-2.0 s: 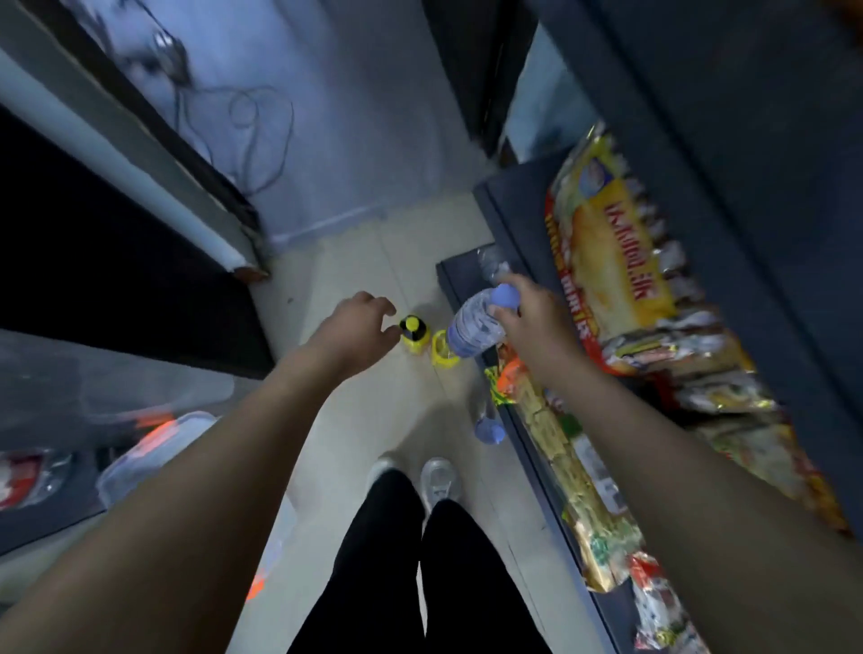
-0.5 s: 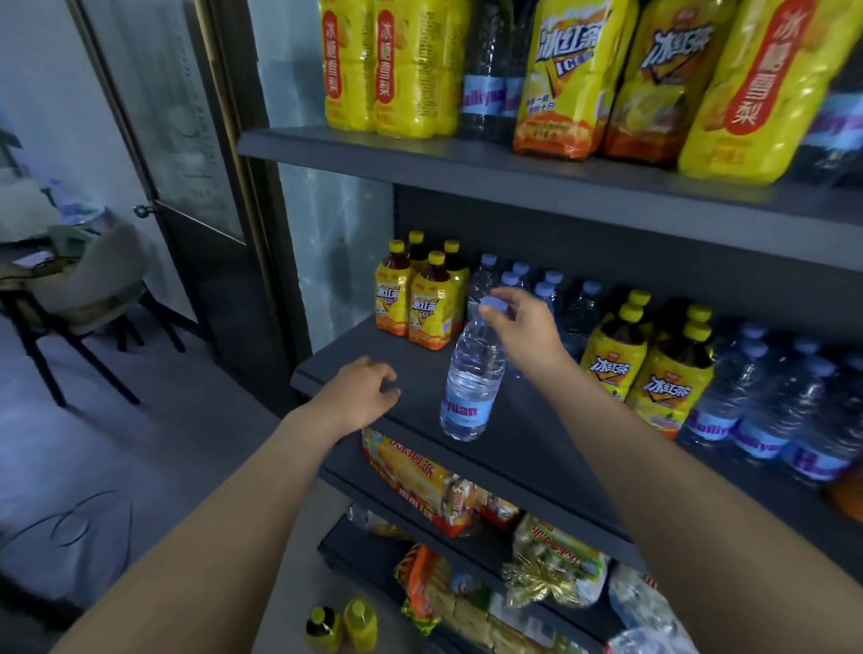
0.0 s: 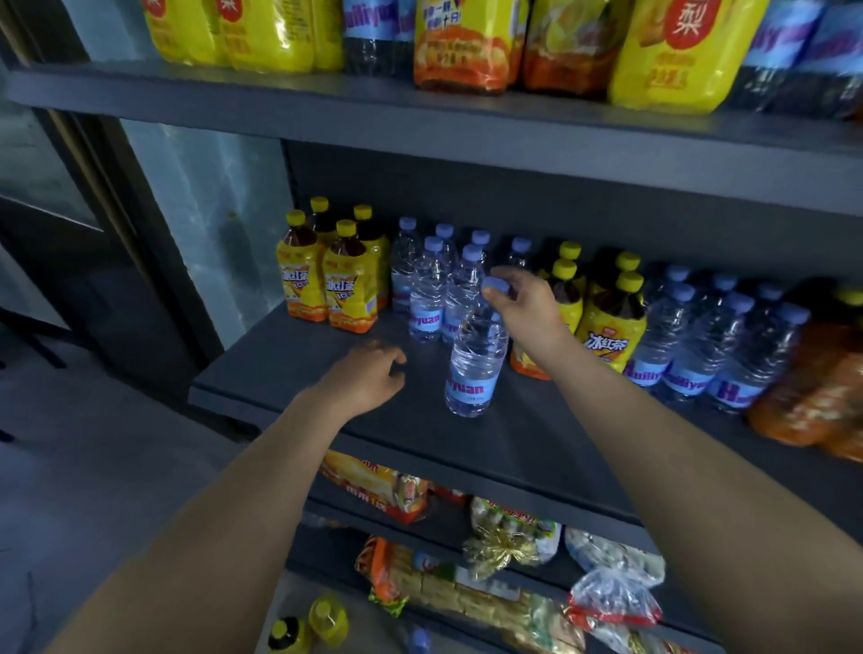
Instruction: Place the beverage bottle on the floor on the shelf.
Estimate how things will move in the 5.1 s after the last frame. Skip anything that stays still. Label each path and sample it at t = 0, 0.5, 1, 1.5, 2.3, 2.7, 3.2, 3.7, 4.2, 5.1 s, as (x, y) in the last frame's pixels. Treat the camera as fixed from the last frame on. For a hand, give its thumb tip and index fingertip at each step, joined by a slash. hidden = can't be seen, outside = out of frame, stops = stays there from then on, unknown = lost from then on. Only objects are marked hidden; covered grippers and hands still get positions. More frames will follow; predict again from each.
clear water bottle with blue cap: (477, 351) (504, 335) (502, 337) (503, 337) (499, 319) (503, 311) stops
left hand: (402, 371)/(402, 357) (430, 369)/(434, 361) (435, 388)/(441, 377) (434, 396)/(442, 382) (428, 406)/(438, 388) (429, 404)/(438, 386) (429, 406)/(437, 387) (446, 398)/(450, 389) (470, 407)/(474, 397) (515, 467)/(511, 444)
right hand: (487, 288)/(491, 274) (514, 284)/(524, 267) (499, 302)/(516, 291) (479, 332)/(530, 299) (485, 314)/(517, 279) (495, 309)/(524, 280) (509, 310)/(536, 269) (492, 380)/(517, 348) (551, 444)/(584, 435) (653, 536)/(697, 513)

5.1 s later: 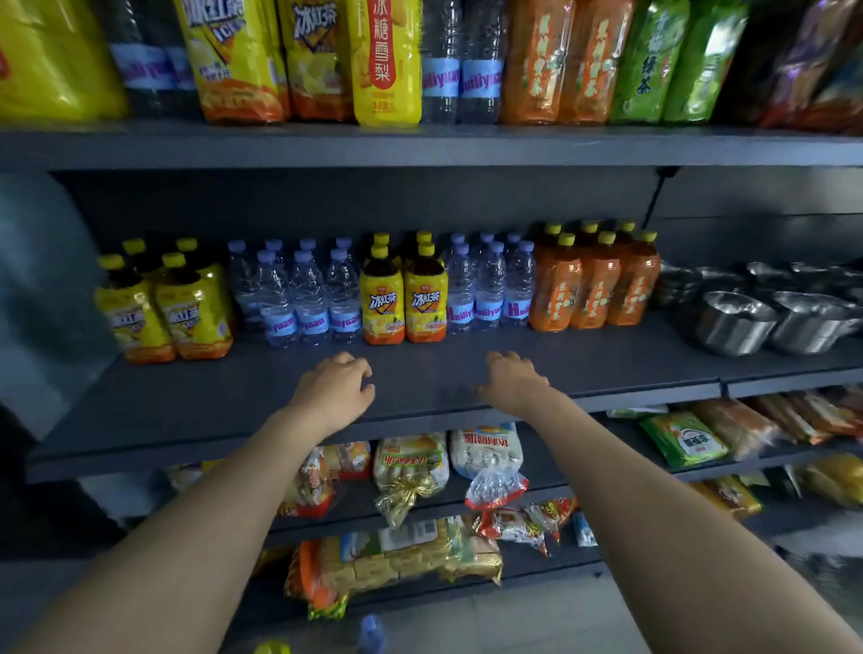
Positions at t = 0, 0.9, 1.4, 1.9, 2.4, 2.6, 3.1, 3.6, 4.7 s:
clear water bottle with blue cap: (372, 634) (372, 634) (372, 634) (372, 634) (372, 634) (372, 634) (367, 636) (344, 630) (274, 387)
left hand: (374, 380)/(369, 371) (246, 521)/(236, 499) (215, 609)/(212, 593) (271, 648)/(269, 639) outside outside outside outside (207, 380)/(217, 372)
right hand: (468, 387)/(492, 368) (361, 480)/(376, 452) (306, 575)/(323, 540) (343, 621)/(350, 603) (369, 650)/(376, 626) (366, 640)/(374, 616) (365, 634)/(368, 620) (340, 622)/(346, 604) (265, 323)/(280, 321)

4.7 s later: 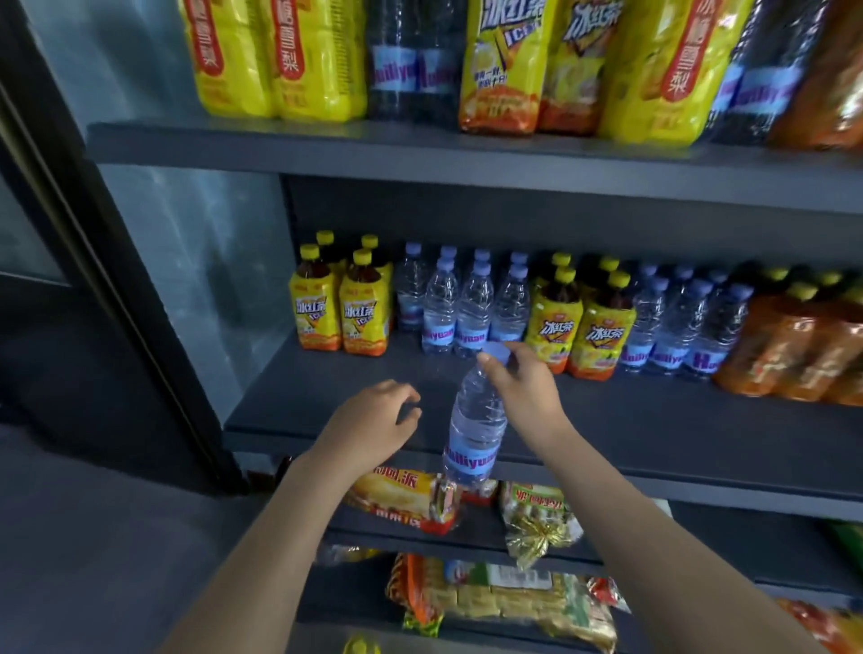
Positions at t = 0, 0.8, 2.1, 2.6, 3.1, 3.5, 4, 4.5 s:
clear water bottle with blue cap: (477, 419) (406, 330) (409, 311) (408, 302) stops
left hand: (419, 401)/(421, 391) (367, 373)/(369, 370) (363, 411)/(365, 407) (363, 412)/(366, 405) (362, 411)/(365, 405) (363, 406)/(367, 395) (341, 407)/(341, 404) (327, 499)/(318, 489)
right hand: (482, 350)/(492, 349) (404, 284)/(413, 283) (399, 325)/(427, 302) (400, 317)/(427, 291) (401, 323)/(427, 293) (397, 359)/(417, 327) (426, 401)/(437, 370) (436, 465)/(440, 443)

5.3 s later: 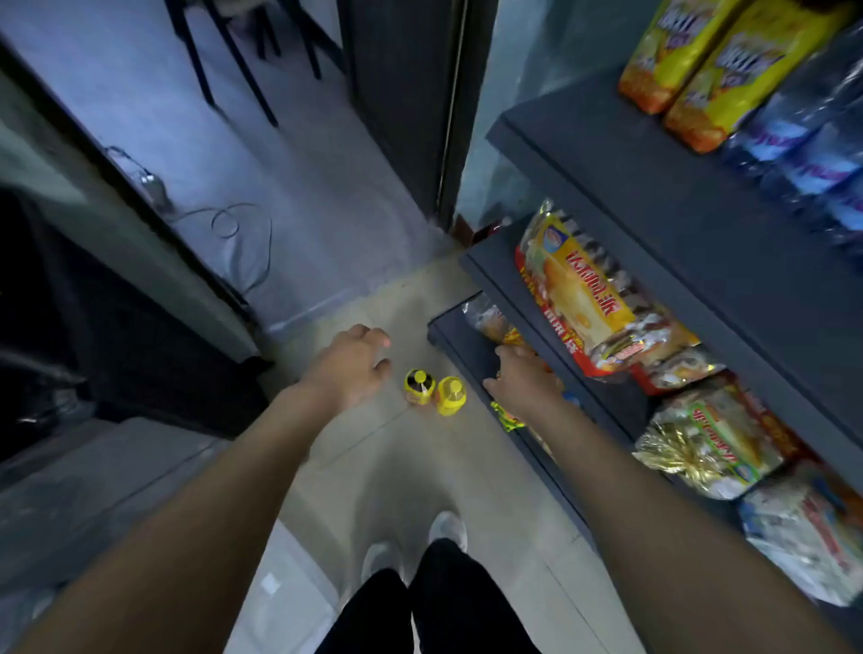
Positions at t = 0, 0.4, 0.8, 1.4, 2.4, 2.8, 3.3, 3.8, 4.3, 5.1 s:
yellow pear drink bottle with red label: (450, 395) (450, 395) (450, 395) (450, 393) (466, 367) (491, 325) (649, 307) hidden hidden hidden
left hand: (385, 358)/(384, 337) (404, 376)/(400, 365) (418, 395)/(414, 389) (423, 403)/(421, 398) (419, 373)/(417, 364) (431, 321)/(433, 308) (510, 239)/(517, 221) outside unknown
right hand: (485, 377)/(501, 351) (475, 387)/(481, 367) (465, 404)/(470, 394) (448, 391)/(457, 381) (471, 361)/(480, 354) (506, 306)/(525, 290) (720, 209)/(749, 194) unknown

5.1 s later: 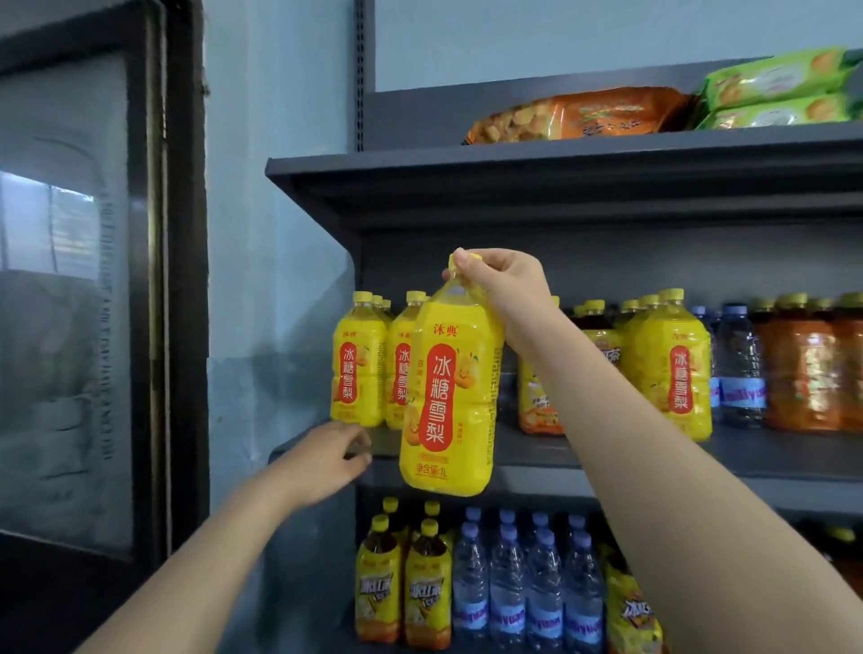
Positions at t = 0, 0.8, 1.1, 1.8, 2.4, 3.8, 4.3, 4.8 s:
yellow pear drink bottle with red label: (452, 382) (354, 369) (354, 368) (348, 366) (337, 364) (351, 365) stops
left hand: (372, 448)/(372, 437) (317, 445)/(323, 433) (315, 454)/(322, 431) (303, 471)/(317, 432) (297, 471)/(312, 434) (365, 552)/(338, 523) outside outside
right hand: (451, 252)/(448, 262) (355, 279)/(361, 281) (351, 302)/(372, 298) (350, 381)/(392, 340) (336, 378)/(381, 343) (464, 487)/(468, 459) outside/(430, 610) outside

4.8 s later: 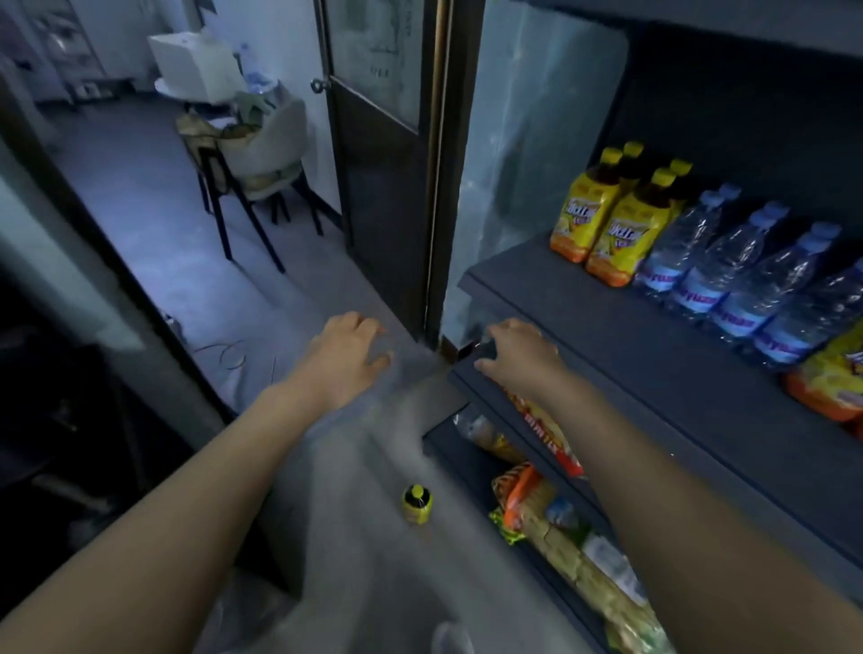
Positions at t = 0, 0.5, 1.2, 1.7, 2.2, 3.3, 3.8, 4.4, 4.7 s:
iced tea bottle with yellow label: (417, 503) (417, 503) (417, 503) (412, 498) (413, 498) (443, 372) (551, 325) (783, 357) (854, 307)
left hand: (396, 349)/(377, 334) (397, 434)/(389, 425) (387, 500)/(382, 494) (387, 515)/(384, 511) (386, 509)/(382, 505) (409, 390)/(404, 389) (481, 340)/(481, 330) (688, 337)/(683, 324) (731, 276)/(727, 259)
right hand: (475, 358)/(487, 334) (450, 434)/(453, 417) (427, 499)/(431, 490) (412, 502)/(418, 489) (413, 499)/(417, 491) (450, 332)/(463, 324) (594, 241)/(621, 228) (842, 260)/outside outside

